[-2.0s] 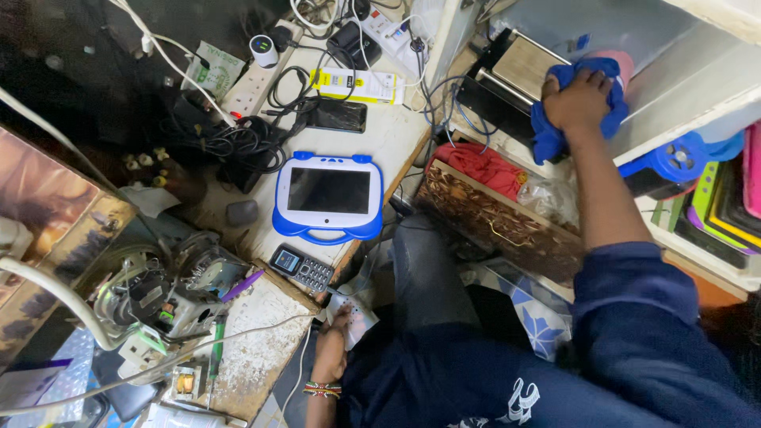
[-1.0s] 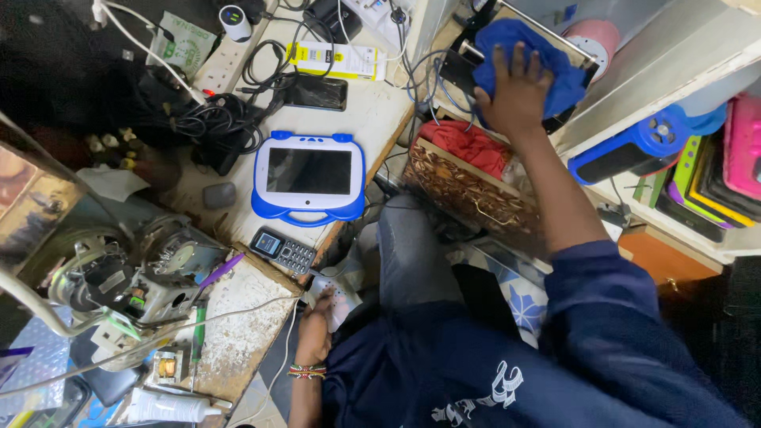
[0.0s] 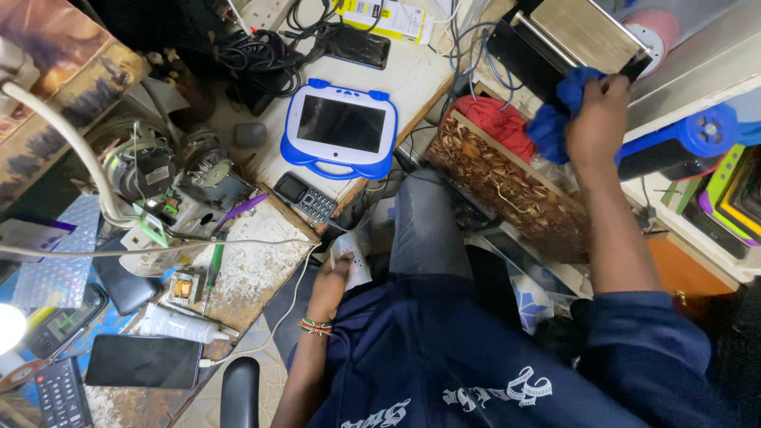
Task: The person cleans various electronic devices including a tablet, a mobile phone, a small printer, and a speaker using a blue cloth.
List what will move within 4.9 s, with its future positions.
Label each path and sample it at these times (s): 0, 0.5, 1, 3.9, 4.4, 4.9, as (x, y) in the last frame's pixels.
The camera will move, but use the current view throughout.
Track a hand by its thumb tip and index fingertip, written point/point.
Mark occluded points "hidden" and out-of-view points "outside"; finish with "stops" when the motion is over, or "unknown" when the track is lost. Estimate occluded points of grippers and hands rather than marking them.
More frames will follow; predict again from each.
blue cloth: (564, 113) (528, 87) (579, 180) hidden hidden (586, 120)
left hand: (349, 256)/(354, 250) (343, 255)/(347, 250) (364, 260)/(368, 258) (352, 254)/(358, 253) (349, 254)/(355, 251) (345, 252)/(352, 246)
right hand: (584, 106)/(594, 85) (506, 76)/(507, 70) (556, 140)/(564, 149) unknown

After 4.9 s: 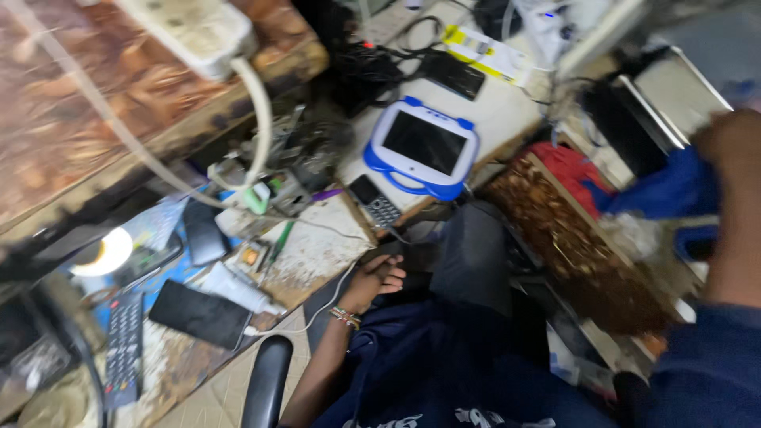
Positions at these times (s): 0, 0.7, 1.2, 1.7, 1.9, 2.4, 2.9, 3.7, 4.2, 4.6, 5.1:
blue cloth: (666, 190) (658, 193) (455, 300) (438, 295) (439, 296) (436, 294) (431, 288) (514, 120) (481, 118) (448, 128) (447, 145)
blue and white kids' tablet: (422, 146) (422, 146) (422, 146) (423, 139) (458, 131) (734, 131) (717, 102) (680, 112) stops
left hand: (392, 262)/(399, 258) (399, 261)/(407, 259) (455, 292)/(462, 265) (437, 271)/(447, 270) (434, 274)/(442, 273) (426, 268)/(443, 268) (421, 267)/(437, 266) (421, 275)/(430, 271) (420, 269)/(426, 269) (418, 273)/(423, 272) (415, 268)/(418, 267)
right hand: (708, 131)/(724, 127) (675, 127)/(706, 133) (463, 191)/(462, 156) (462, 134)/(462, 134) (503, 129)/(501, 132) outside (747, 125)/outside (504, 116)/(531, 94) (439, 131)/(479, 105) (416, 140)/(437, 111) (428, 174)/(429, 144)

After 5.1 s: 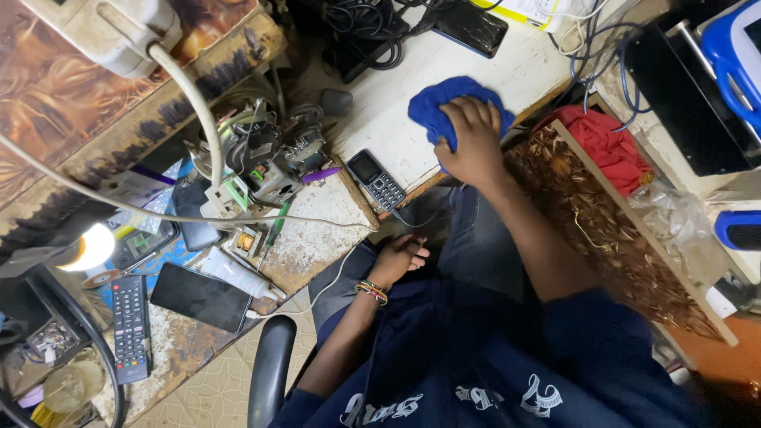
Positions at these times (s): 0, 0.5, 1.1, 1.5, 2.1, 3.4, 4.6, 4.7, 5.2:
blue cloth: (458, 113) (448, 129) (448, 129) (437, 121) (440, 227) (453, 235) (436, 221) (442, 214) (418, 308)
blue smartphone with cracked screen: (471, 27) (464, 26) (480, 100) (371, 223) (406, 229) (421, 231) (419, 260) (419, 258) (405, 235)
left hand: (422, 242)/(425, 240) (416, 236)/(425, 238) (435, 242)/(451, 225) (347, 202)/(385, 173) (361, 201)/(419, 189) (430, 222)/(430, 193) (414, 231)/(424, 218) (400, 225)/(417, 212) (400, 223)/(397, 216)
right hand: (437, 144)/(438, 109) (470, 58)/(497, 18) (511, 122)/(501, 120) (426, 149)/(444, 112) (432, 250)/(432, 209) (445, 246)/(449, 219) (455, 223)/(464, 191) (458, 222)/(460, 200) (409, 279)/(411, 280)

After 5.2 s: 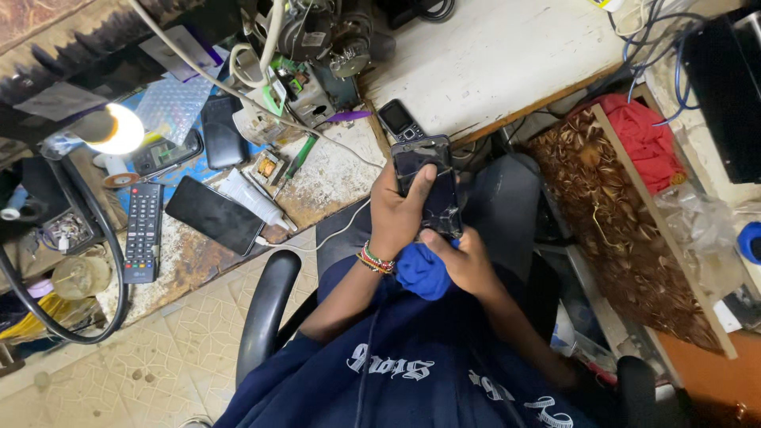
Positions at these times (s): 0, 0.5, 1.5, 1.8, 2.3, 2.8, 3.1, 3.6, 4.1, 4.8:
blue cloth: (424, 269) (506, 224) (536, 108) (484, 70) (484, 70) (484, 70) (484, 70) (484, 70) (484, 70) (493, 44)
blue smartphone with cracked screen: (428, 188) (480, 188) (430, 114) stops
yellow and white box: (609, 4) (609, 4) (609, 4) (609, 4) outside (581, 44) (515, 136) (129, 128) outside outside
left hand: (431, 165)/(427, 159) (466, 204)/(466, 217) (451, 231)/(454, 227) (452, 222)/(452, 227) (452, 218)/(455, 221) (449, 216)/(451, 216) (447, 218)/(450, 217) (441, 209)/(445, 205) (449, 221)/(451, 216) (441, 212)/(443, 217)
right hand: (424, 232)/(425, 235) (508, 202)/(512, 186) (548, 73)/(547, 79) (551, 16)/(556, 10) (550, 34)/(588, 16) (577, 78)/(580, 83) (521, 177)/(506, 150) (183, 235)/(174, 116) (487, 59)/(490, 37) (471, 70)/(472, 34)

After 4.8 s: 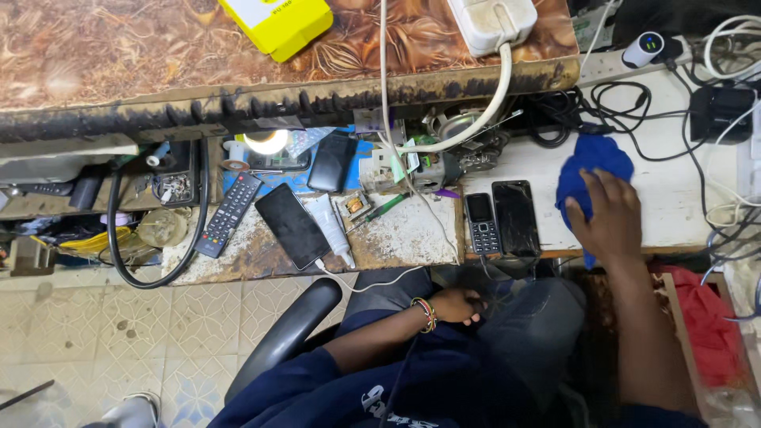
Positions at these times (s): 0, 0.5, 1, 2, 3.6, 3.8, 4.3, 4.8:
blue cloth: (594, 184) (649, 207) (671, 232) (638, 216) (645, 213) (588, 283) (570, 287) (549, 293)
small black portable printer: (721, 114) (721, 114) (721, 114) (719, 106) (465, 307) (484, 306) hidden hidden
left hand: (487, 306)/(484, 312) (484, 310)/(487, 314) (485, 313)/(485, 305) (472, 313)/(479, 312) (468, 245)/(509, 276) (487, 247)/(522, 262) (542, 302)/(551, 265) (525, 285)/(551, 297)
right hand: (572, 201)/(583, 172) (659, 188)/(679, 204) (697, 221)/(705, 221) (711, 135)/(726, 81) (659, 210)/(641, 202) (609, 338)/(611, 314) unknown

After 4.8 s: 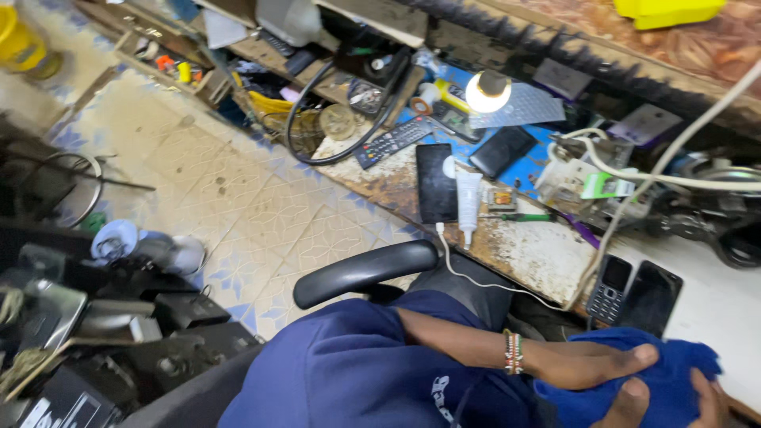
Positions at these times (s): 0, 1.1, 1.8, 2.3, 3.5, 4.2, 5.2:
blue cloth: (642, 380) (577, 348) outside (547, 378) (584, 399) outside outside
small black portable printer: hidden (568, 330) (583, 351) (583, 350) (561, 323) (514, 365) (518, 354)
left hand: (653, 349)/(650, 383) (638, 283)/(685, 328) (616, 284)/(673, 349) (616, 340)/(624, 336) (601, 286)/(634, 313) (569, 364)/(567, 391) (569, 347)/(569, 371)
right hand: (641, 374)/(699, 373) (579, 377)/(606, 358) (628, 410)/(620, 400) (644, 403)/(680, 391) outside outside outside

